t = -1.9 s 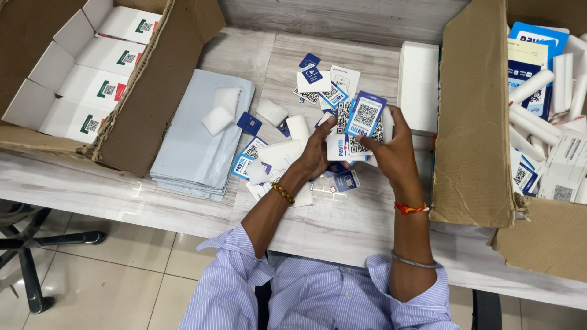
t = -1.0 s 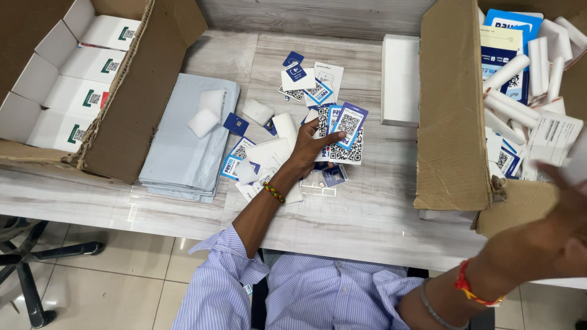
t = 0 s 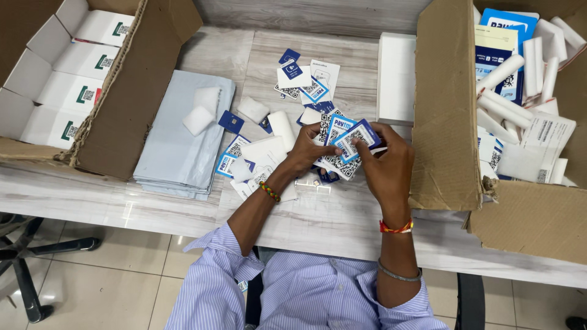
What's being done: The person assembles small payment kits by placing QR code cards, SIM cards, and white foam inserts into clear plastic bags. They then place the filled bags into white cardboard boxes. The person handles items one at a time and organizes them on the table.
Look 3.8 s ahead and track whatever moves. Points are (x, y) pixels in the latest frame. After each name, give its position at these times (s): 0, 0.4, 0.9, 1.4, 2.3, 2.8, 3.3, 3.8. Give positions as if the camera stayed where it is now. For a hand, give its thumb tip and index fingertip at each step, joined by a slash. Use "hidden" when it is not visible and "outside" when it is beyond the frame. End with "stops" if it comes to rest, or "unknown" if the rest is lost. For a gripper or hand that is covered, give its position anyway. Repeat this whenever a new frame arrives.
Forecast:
dark blue Paytm QR card: (356, 139) (440, 139) hidden hidden hidden hidden hidden hidden
white square QR sticker: (344, 160) (341, 147) (339, 143) (345, 148) (352, 148) (530, 168) (493, 134) (493, 134)
light blue Paytm QR card: (341, 130) (340, 121) (338, 119) (339, 122) (336, 126) (329, 125) (334, 123) (342, 129)
white square QR sticker: (327, 126) (325, 120) (324, 119) (324, 122) (323, 123) (341, 120) (345, 117) (326, 121)
left hand: (342, 151)/(342, 134) (341, 137)/(341, 129) (337, 134)/(339, 127) (343, 137)/(342, 127) (339, 140)/(338, 131) (335, 130)/(337, 125) (336, 131)/(339, 125) (340, 139)/(340, 129)
right hand: (357, 138)/(365, 126) (475, 160)/(473, 162) outside/(574, 208) (536, 173)/(535, 158) (358, 148)/(363, 136) (539, 196)/(526, 196) (539, 185)/(536, 164) (348, 148)/(356, 122)

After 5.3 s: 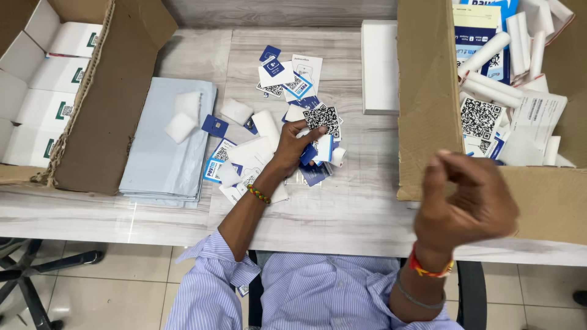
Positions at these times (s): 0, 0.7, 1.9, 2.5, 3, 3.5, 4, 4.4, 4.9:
white square QR sticker: (322, 119) (374, 134) hidden hidden hidden hidden hidden hidden hidden
light blue Paytm QR card: (323, 148) (325, 154) (326, 139) (356, 125) (521, 131) (472, 154) stops
blue SIM card: hidden hidden hidden (332, 126) (333, 120) (339, 124) (352, 128) (463, 150) (472, 146)
blue SIM card: hidden hidden hidden hidden (326, 136) (330, 141) (335, 145) (335, 139) (333, 139)
light blue Paytm QR card: hidden hidden hidden hidden (313, 141) (316, 148) stops
left hand: (325, 128)/(327, 131) (330, 138)/(332, 137) (331, 142)/(330, 124) (328, 137)/(329, 122) (325, 133)/(327, 116) (329, 140)/(325, 109) (332, 145)/(330, 136) (330, 140)/(329, 129) (329, 141)/(329, 127)
right hand: (430, 149)/(439, 146) (400, 147)/(404, 143) (327, 160)/(332, 138) (373, 142)/(381, 134) (524, 161)/(539, 156) (362, 155)/(373, 132) (348, 145)/(354, 121) (468, 156)/(477, 156) (522, 159)/(521, 144)

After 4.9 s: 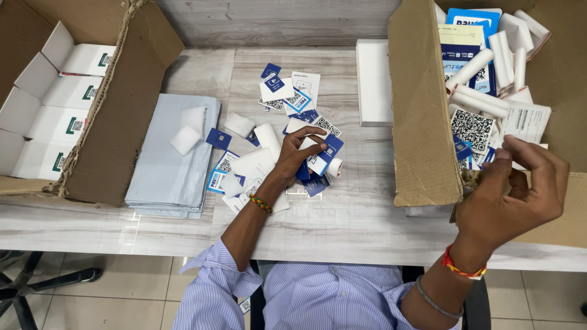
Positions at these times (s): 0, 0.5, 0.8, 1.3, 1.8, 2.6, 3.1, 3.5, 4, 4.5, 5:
blue SIM card: (331, 147) (332, 147) (333, 146) (509, 158) (502, 152) stops
blue SIM card: hidden hidden hidden hidden hidden (305, 165) (312, 160) (534, 166) (471, 150) stops
light blue Paytm QR card: (316, 158) (315, 158) (317, 160) (316, 152) (314, 152) (313, 141) (314, 137) (315, 143) (318, 146) (331, 153) (509, 134)
white paper roll: (334, 167) (332, 167) (332, 164) (331, 160) (329, 159) (327, 135) (327, 133) (329, 151) (312, 169) (315, 180) (324, 144)
left hand: (327, 148)/(327, 135) (327, 148)/(324, 129) (328, 151)/(326, 131) (325, 140)/(325, 130) (324, 140)/(323, 130) (310, 131)/(314, 127) (309, 130)/(312, 125) (320, 136)/(316, 126) (322, 139)/(320, 132) (329, 150)/(331, 138) (325, 142)/(322, 130)
right hand: (507, 158)/(505, 144) (345, 156)/(348, 138) (337, 154)/(334, 144) (511, 166)/(534, 172) (411, 165)/(415, 157) (304, 168)/(304, 156) (315, 165)/(313, 148) (517, 172)/(533, 171) (382, 169)/(381, 155) (339, 162)/(343, 143) (519, 163)/(531, 156)

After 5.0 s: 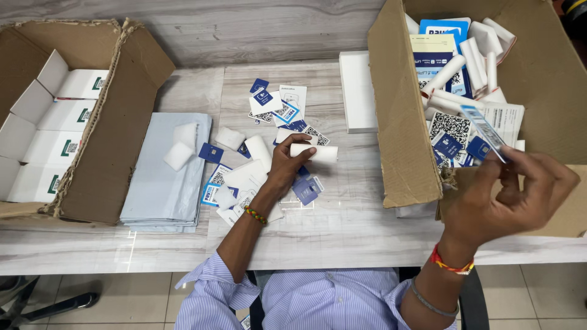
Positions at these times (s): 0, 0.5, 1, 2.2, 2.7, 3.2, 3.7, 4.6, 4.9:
light blue Paytm QR card: (484, 133) (449, 148) stops
white paper roll: (314, 153) (321, 159) (311, 164) (506, 171) (434, 124) stops
bunch of QR and SIM cards: hidden hidden hidden hidden hidden (287, 145) (287, 133) stops
left hand: (315, 151)/(312, 140) (316, 155)/(314, 148) (310, 154)/(308, 155) (302, 143)/(314, 145) (311, 151)/(315, 146) (275, 135)/(267, 130) (286, 142)/(278, 133) (284, 140)/(271, 129) (287, 142)/(282, 136)
right hand: (494, 159)/(503, 152) (371, 169)/(374, 164) (314, 194)/(313, 167) (487, 178)/(491, 174) (469, 168)/(470, 157) (300, 166)/(317, 131) (293, 159)/(299, 130) (286, 156)/(292, 131) (288, 157)/(290, 126)

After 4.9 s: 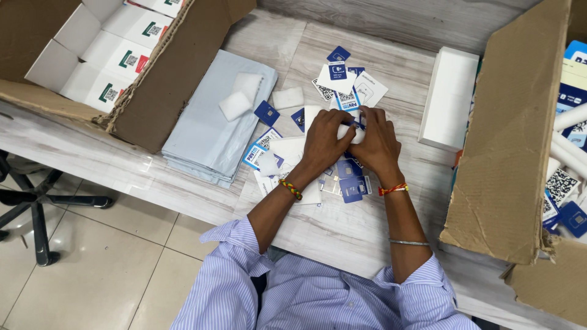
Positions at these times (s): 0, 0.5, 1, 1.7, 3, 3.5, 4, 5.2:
white paper roll: (350, 133) (349, 131) (359, 140) (359, 138) (355, 143) (358, 139) (360, 148) (356, 136)
bunch of QR and SIM cards: (354, 120) (354, 119) (360, 147) (361, 156) (365, 146) (365, 145) (366, 150) (357, 156)
left hand: (353, 128)/(350, 120) (356, 127)/(352, 119) (359, 130)/(354, 116) (360, 136)/(356, 120) (367, 136)/(364, 126) (370, 141)/(366, 134) (373, 142)/(370, 139) (357, 130)/(366, 127)
right hand: (346, 143)/(360, 111) (345, 144)/(359, 119) (351, 174)/(379, 125) (359, 177)/(371, 157) (343, 158)/(384, 136) (351, 155)/(380, 136) (353, 149)/(376, 140) (368, 144)/(386, 132)

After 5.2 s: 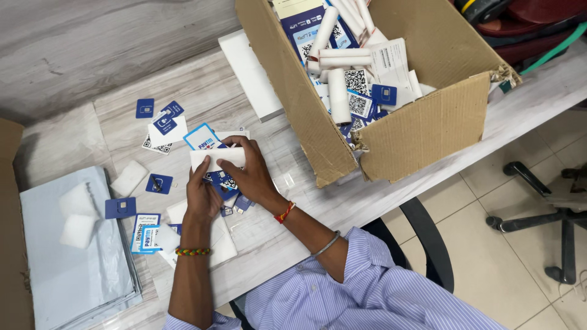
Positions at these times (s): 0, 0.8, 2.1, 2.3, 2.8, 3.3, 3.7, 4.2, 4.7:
white paper roll: (217, 159) (234, 142) hidden hidden hidden hidden hidden hidden hidden
bunch of QR and SIM cards: (221, 179) (210, 169) (212, 166) stops
white square QR sticker: (220, 180) (215, 171) (215, 172) (216, 174) (235, 155) (371, 86) hidden hidden hidden
left hand: (206, 158)/(213, 148) (205, 155)/(207, 146) (222, 162)/(212, 149) (225, 164)/(214, 151) (223, 162)/(214, 147) (215, 157)/(210, 147) (219, 160)/(209, 147) (229, 166)/(216, 148) (228, 164)/(218, 150)
right hand: (219, 164)/(224, 144) (242, 143)/(245, 136) (227, 183)/(224, 162) (230, 182)/(226, 166) (257, 149)/(254, 138) (395, 106)/(397, 112) (320, 152)/(319, 146) (233, 185)/(232, 167) (249, 164)/(247, 154)

